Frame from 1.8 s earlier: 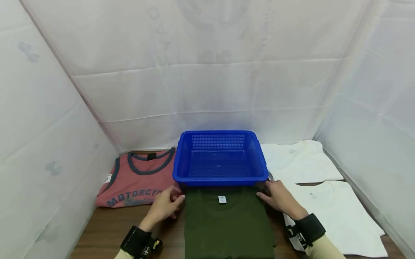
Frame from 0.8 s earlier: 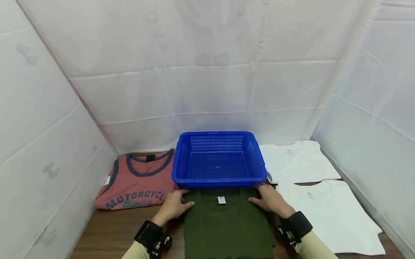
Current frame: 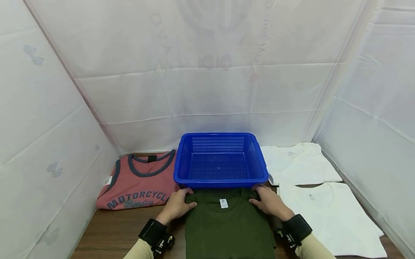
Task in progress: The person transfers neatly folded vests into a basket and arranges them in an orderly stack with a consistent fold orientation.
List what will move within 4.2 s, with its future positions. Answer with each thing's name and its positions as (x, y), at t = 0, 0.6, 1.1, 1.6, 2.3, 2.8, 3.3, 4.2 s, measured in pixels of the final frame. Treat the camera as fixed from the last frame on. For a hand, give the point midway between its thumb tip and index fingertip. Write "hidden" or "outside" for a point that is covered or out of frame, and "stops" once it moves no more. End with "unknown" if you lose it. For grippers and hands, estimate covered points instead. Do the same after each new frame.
folded olive green vest: (229, 228) (229, 227) (229, 227) (229, 226) (228, 221) (227, 213) (225, 204) (223, 180)
left hand: (190, 201) (191, 201) (188, 203) (188, 201) (185, 197) (182, 189) (173, 182) (182, 170)
right hand: (245, 198) (247, 197) (250, 199) (251, 197) (254, 191) (258, 183) (265, 182) (252, 168)

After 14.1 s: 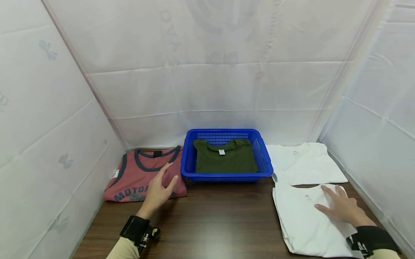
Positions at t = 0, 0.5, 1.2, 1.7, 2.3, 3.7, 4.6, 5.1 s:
folded white vest: (318, 220) (307, 221) (286, 220) (272, 219) (255, 219) (232, 220) stops
left hand: (169, 170) (170, 172) (169, 175) (168, 178) (171, 183) (187, 189) (198, 196) (195, 196)
right hand: (316, 196) (306, 196) (297, 196) (285, 197) (268, 197) (247, 192) (250, 190) (255, 189)

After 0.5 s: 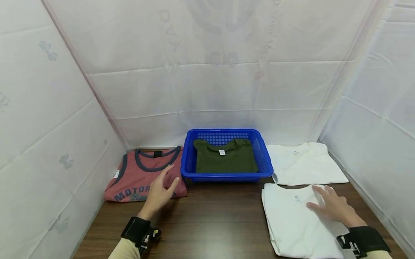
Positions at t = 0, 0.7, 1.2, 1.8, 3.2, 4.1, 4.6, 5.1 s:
folded white vest: (307, 221) (286, 220) (272, 219) (255, 219) (232, 221) stops
left hand: (170, 172) (169, 176) (169, 178) (171, 183) (187, 189) (198, 196) (195, 196) (190, 195)
right hand: (306, 196) (298, 196) (285, 197) (268, 198) (247, 192) (250, 191) (255, 189) (257, 191)

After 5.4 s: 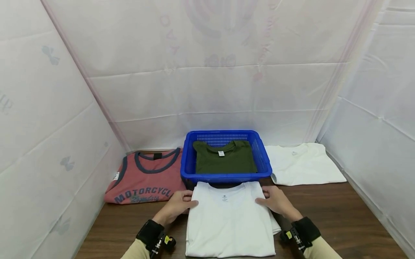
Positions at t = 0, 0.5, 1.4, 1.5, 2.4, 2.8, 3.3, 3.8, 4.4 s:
folded white vest: (230, 219) (230, 219) (229, 215) (229, 214) (228, 206) (228, 197) (227, 189) (227, 182) (226, 170)
left hand: (193, 199) (192, 198) (190, 194) (189, 193) (186, 186) (179, 176) (181, 173) (184, 165) (188, 162)
right hand: (252, 196) (254, 193) (258, 186) (257, 186) (260, 183) (268, 177) (267, 175) (261, 167) (257, 161)

